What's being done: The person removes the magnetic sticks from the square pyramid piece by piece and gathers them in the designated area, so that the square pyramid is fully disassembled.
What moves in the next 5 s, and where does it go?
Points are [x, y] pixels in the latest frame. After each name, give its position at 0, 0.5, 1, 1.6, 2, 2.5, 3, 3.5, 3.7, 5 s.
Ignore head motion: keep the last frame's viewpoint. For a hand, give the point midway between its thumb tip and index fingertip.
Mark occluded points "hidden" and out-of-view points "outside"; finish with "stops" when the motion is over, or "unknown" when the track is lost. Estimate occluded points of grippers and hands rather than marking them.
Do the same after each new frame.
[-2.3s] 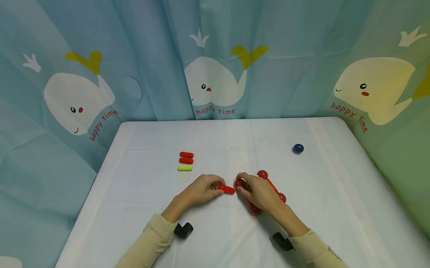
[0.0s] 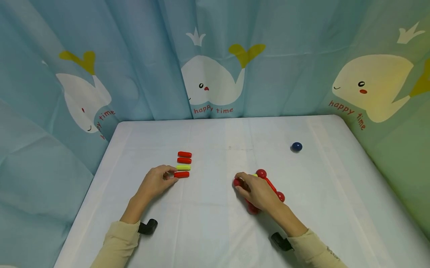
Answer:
yellow-green magnetic stick: [254, 176] [254, 176] [249, 178] [243, 180] [236, 183] [230, 191] [231, 192] stops
red magnetic ball: [237, 182] [237, 183] [234, 187] [232, 191] [232, 197] [237, 203] [240, 202] [244, 201] [244, 200] [250, 199]
red magnetic ball: [261, 173] [261, 173] [256, 175] [250, 174] [237, 174] hidden hidden hidden hidden hidden
red magnetic ball: [280, 197] [280, 197] [277, 195] [273, 191] [264, 177] [241, 165] [238, 164] [233, 165] [230, 165] [230, 163]
red magnetic ball: [253, 209] [253, 209] [254, 212] hidden hidden hidden [257, 181] [255, 178] [253, 177] [253, 174]
red magnetic stick: [271, 185] [271, 185] [267, 185] [262, 182] [250, 175] [232, 171] [231, 172] [228, 173] [226, 173] [224, 172]
red magnetic stick: hidden hidden hidden [270, 195] [263, 186] [247, 174] [247, 174] [244, 172] [242, 171] [241, 169]
red magnetic stick: hidden hidden hidden [242, 197] [242, 199] [245, 197] [247, 195] [251, 187] stops
left hand: [185, 176] [197, 177] [225, 190] [241, 192] [241, 195] [236, 189] [239, 192] [241, 194] stops
right hand: [244, 185] [244, 184] [241, 189] [241, 193] [242, 198] [245, 201] [254, 199] [250, 204] [250, 203] [257, 202]

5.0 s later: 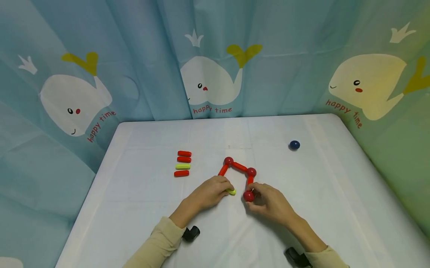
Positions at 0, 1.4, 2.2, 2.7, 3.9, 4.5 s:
red magnetic ball: [228, 162] [218, 167] [218, 167] [217, 167] [212, 170] [211, 168]
red magnetic ball: [251, 172] [243, 172] [242, 172] [241, 172] hidden hidden
red magnetic stick: [223, 170] [215, 175] [215, 176] [214, 177] [210, 179] [209, 179]
red magnetic stick: [240, 167] [227, 168] [226, 168] [225, 169] [220, 170] [219, 170]
left hand: [239, 193] [252, 186] [254, 189] [255, 187] stops
right hand: [255, 199] [255, 200] [255, 199] [256, 199] [262, 202] [263, 193]

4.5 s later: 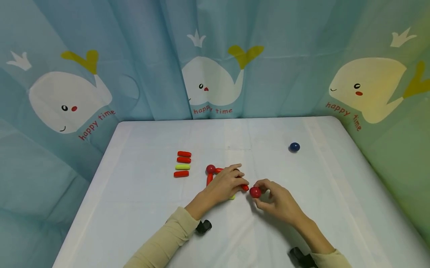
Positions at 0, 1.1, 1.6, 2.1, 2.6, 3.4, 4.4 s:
yellow-green magnetic stick: [232, 197] [232, 197] [232, 197] [227, 196] [227, 191] [210, 182] [199, 182]
red magnetic ball: [255, 192] [298, 158] [303, 155] stops
left hand: [254, 186] [246, 188] [240, 192] [239, 196] [240, 191] [221, 183] [206, 180]
right hand: [264, 195] [305, 159] [310, 153] [313, 154] [306, 158] [264, 175] [213, 192]

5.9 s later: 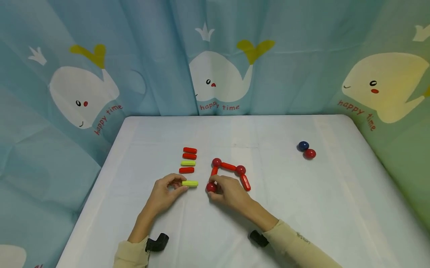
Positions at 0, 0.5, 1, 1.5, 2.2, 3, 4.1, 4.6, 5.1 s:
yellow-green magnetic stick: [190, 183] [182, 180] stops
red magnetic ball: [212, 187] [213, 186] [213, 186] [212, 186] [214, 188] [222, 190] [239, 189] [251, 183] [279, 167]
red magnetic ball: [241, 170] [241, 170] [241, 170] [241, 170] [241, 170] [242, 168] [236, 159] stops
red magnetic stick: [214, 172] [214, 172] [214, 172] [214, 172] [214, 174] [218, 178] [228, 181] [227, 182] [230, 184]
red magnetic stick: [245, 182] [245, 182] [245, 182] [245, 182] [245, 182] [249, 179] [248, 163] stops
left hand: [195, 185] [187, 181] [188, 180] [197, 178] [220, 175] [225, 179] [236, 184] [236, 185] [239, 187]
right hand: [217, 190] [218, 189] [218, 189] [218, 189] [220, 189] [228, 191] [246, 191] [258, 185] [285, 169]

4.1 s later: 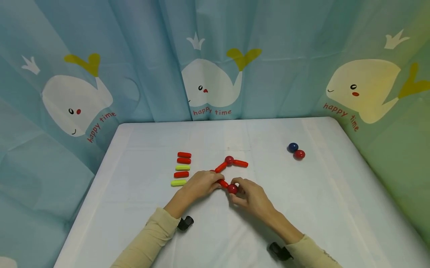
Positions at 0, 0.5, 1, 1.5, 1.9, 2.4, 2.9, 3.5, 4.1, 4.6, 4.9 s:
red magnetic ball: [232, 189] [243, 183] [270, 167] [283, 157] [286, 156] [286, 155] [291, 158] stops
red magnetic ball: [212, 172] [211, 173] hidden hidden hidden hidden [230, 186] [231, 183] [232, 186] [238, 182] [238, 183]
red magnetic ball: [229, 161] [228, 161] [230, 163] [231, 164] [231, 164] [233, 165] [240, 166] [240, 165] [241, 166] [248, 163] [247, 163]
red magnetic stick: [222, 182] [221, 183] [224, 185] [226, 186] [226, 186] [229, 183] [230, 178] [225, 176] [220, 184] [213, 178] [207, 174]
red magnetic stick: [221, 167] [219, 169] [222, 170] [223, 171] [223, 172] [227, 171] [236, 175] [236, 173] [238, 172] [244, 169] [243, 170]
red magnetic stick: [241, 164] [239, 164] [242, 165] [243, 166] [243, 166] [245, 166] [252, 167] [252, 165] [253, 165] [259, 162] [258, 161]
left hand: [230, 185] [230, 186] [233, 188] [235, 190] [235, 190] [238, 188] [241, 182] [237, 180] [230, 187] [223, 181] [216, 176]
right hand: [240, 191] [251, 185] [276, 169] [291, 158] [295, 155] [292, 154] [270, 168] [240, 186] [239, 189] [244, 185] [245, 185]

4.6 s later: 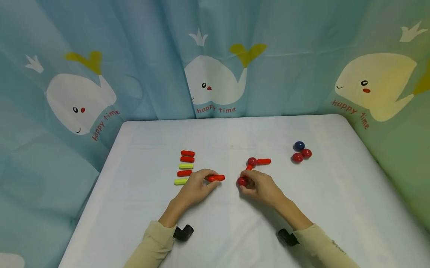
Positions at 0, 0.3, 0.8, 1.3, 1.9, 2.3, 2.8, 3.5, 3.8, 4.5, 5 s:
red magnetic ball: [242, 182] [242, 183] [242, 182] [242, 182] [241, 182] [241, 183] [241, 186] [244, 193] [245, 192] [253, 184] [273, 176]
red magnetic ball: [252, 162] [251, 163] [251, 162] [250, 162] [250, 162] [244, 161] [237, 162] [230, 170] [228, 171] hidden hidden
red magnetic stick: [216, 178] [211, 174] [177, 159] [168, 157] stops
red magnetic stick: [249, 169] [248, 170] [248, 170] [247, 170] [247, 170] [243, 170] [238, 173] [236, 182] stops
red magnetic stick: [264, 162] [262, 161] [263, 162] [262, 162] [262, 162] [255, 158] [245, 156] [232, 160] [230, 161] [226, 162] [226, 162]
left hand: [227, 181] [220, 176] [187, 160] [177, 158] [178, 158] [184, 155] [224, 174] [246, 184] stops
right hand: [248, 185] [249, 185] [249, 186] [249, 186] [249, 186] [247, 186] [247, 188] [251, 195] [253, 194] [259, 186] [280, 178]

